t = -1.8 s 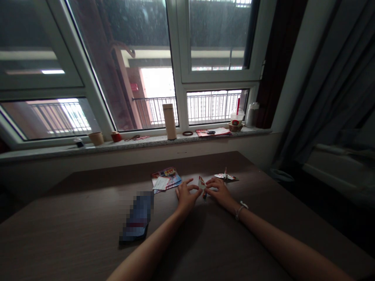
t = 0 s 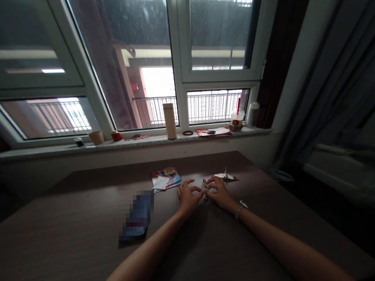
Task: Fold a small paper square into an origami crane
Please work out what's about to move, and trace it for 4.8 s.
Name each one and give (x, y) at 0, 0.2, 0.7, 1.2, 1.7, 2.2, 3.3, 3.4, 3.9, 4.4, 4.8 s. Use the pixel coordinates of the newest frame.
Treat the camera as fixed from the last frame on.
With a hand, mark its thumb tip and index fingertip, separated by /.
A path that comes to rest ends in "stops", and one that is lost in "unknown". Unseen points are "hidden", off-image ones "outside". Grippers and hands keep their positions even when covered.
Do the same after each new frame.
left hand: (202, 192)/(201, 192) (201, 190)/(201, 191) (200, 191)/(200, 192) (201, 190)/(201, 191) (201, 191)/(200, 191) (202, 193)/(202, 192) (199, 190)/(200, 190) (200, 190)/(200, 190) (198, 188)/(199, 189) (199, 190)/(199, 189) (194, 188)/(194, 187)
right hand: (205, 191)/(204, 192) (204, 189)/(204, 190) (205, 191)/(206, 192) (206, 190)/(206, 191) (206, 191)/(205, 192) (204, 192)/(204, 193) (205, 189)/(205, 191) (205, 189)/(205, 191) (206, 188)/(206, 189) (208, 185)/(207, 187) (209, 184)/(209, 186)

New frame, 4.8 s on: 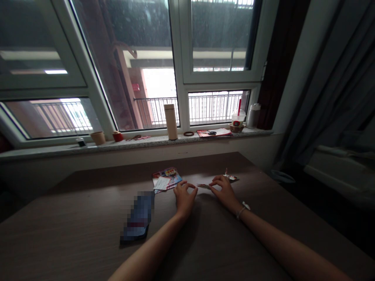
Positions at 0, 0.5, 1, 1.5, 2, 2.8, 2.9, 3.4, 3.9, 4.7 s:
small patterned origami paper: (203, 187) (201, 192) (203, 195) (204, 194) (204, 194) (203, 194) (203, 194) (203, 194) (205, 194) (204, 187)
left hand: (195, 188)/(195, 188) (196, 192)/(196, 191) (202, 194)/(199, 190) (202, 194)/(200, 190) (201, 196)/(201, 190) (201, 196)/(201, 194) (200, 196)/(201, 195) (201, 197)/(201, 196) (203, 198)/(199, 192) (200, 189)/(201, 190)
right hand: (210, 185)/(209, 186) (207, 194)/(205, 194) (205, 196)/(203, 194) (204, 195)/(203, 188) (205, 194)/(204, 188) (206, 195)/(205, 192) (207, 195)/(205, 194) (207, 195)/(206, 197) (205, 196)/(205, 191) (206, 189)/(207, 184)

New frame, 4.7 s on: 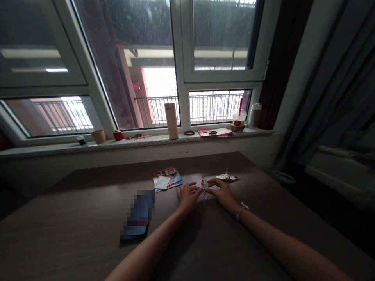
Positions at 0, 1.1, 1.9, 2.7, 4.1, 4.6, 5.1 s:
right hand: (206, 188)/(208, 184) (207, 186)/(207, 185) (207, 185)/(209, 190) (206, 186)/(210, 191) (205, 188)/(205, 190) stops

